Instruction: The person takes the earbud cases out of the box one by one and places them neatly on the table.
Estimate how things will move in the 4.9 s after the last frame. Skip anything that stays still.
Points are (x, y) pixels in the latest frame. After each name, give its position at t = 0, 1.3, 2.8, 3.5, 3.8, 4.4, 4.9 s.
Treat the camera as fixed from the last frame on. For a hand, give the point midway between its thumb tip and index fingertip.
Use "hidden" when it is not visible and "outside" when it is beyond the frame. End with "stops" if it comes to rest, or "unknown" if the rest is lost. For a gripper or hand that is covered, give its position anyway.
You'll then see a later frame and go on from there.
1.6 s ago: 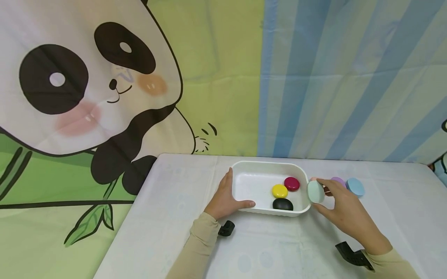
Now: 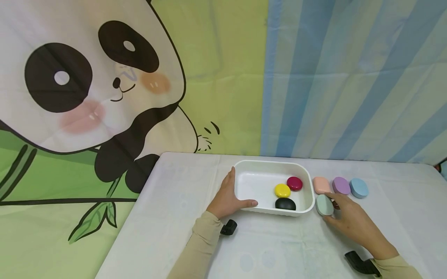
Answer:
black earbud case: (285, 204) (285, 204) (284, 204) (285, 203) (283, 201) (283, 199) (285, 191)
right hand: (323, 208) (316, 193) (285, 203) (285, 205) (283, 204) (281, 201) (283, 192)

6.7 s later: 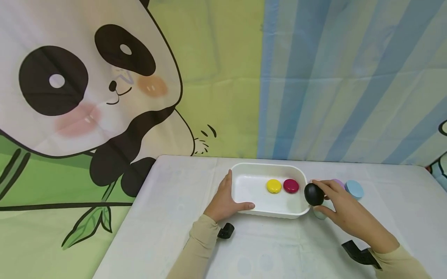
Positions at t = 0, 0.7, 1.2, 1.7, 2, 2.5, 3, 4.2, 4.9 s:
black earbud case: (314, 195) (330, 201) (336, 205) (339, 208) stops
right hand: (313, 196) (331, 203) (336, 207) (338, 210) (339, 210) (342, 210) (334, 200) (294, 186) (275, 187)

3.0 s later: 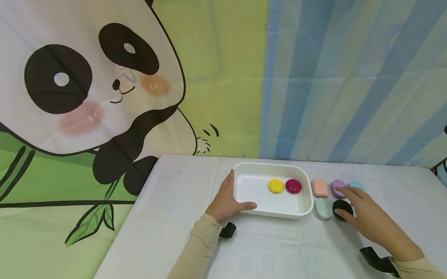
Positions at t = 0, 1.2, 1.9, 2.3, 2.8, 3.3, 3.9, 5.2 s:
right hand: (336, 201) (296, 186) (277, 187) (273, 187) (271, 189) (274, 189) (272, 191) (279, 189)

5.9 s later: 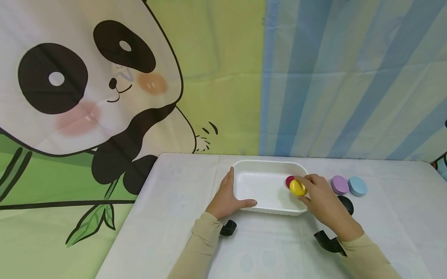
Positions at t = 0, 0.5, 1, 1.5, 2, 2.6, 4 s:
yellow earbud case: (298, 188) (309, 189) (324, 192) (337, 196) (350, 200) (362, 205) (363, 208)
right hand: (296, 191) (308, 192) (323, 194) (337, 198) (351, 203) (363, 208) (365, 209)

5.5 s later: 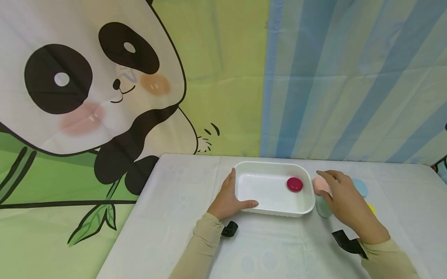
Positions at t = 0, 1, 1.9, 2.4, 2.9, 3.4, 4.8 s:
dark red earbud case: (295, 184) (295, 184) (288, 187) (285, 189) (283, 188) (284, 189) (307, 188)
right hand: (318, 184) (287, 184) (288, 184) (283, 188) (282, 191) (281, 190) (306, 191)

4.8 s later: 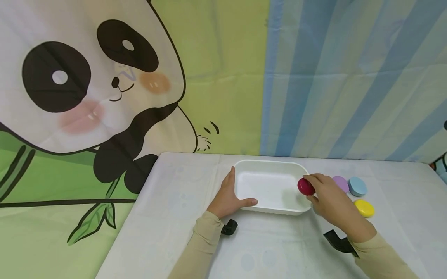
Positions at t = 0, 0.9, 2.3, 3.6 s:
dark red earbud case: (306, 187) (327, 201) (323, 226) (326, 229)
right hand: (305, 190) (325, 204) (321, 230) (324, 232)

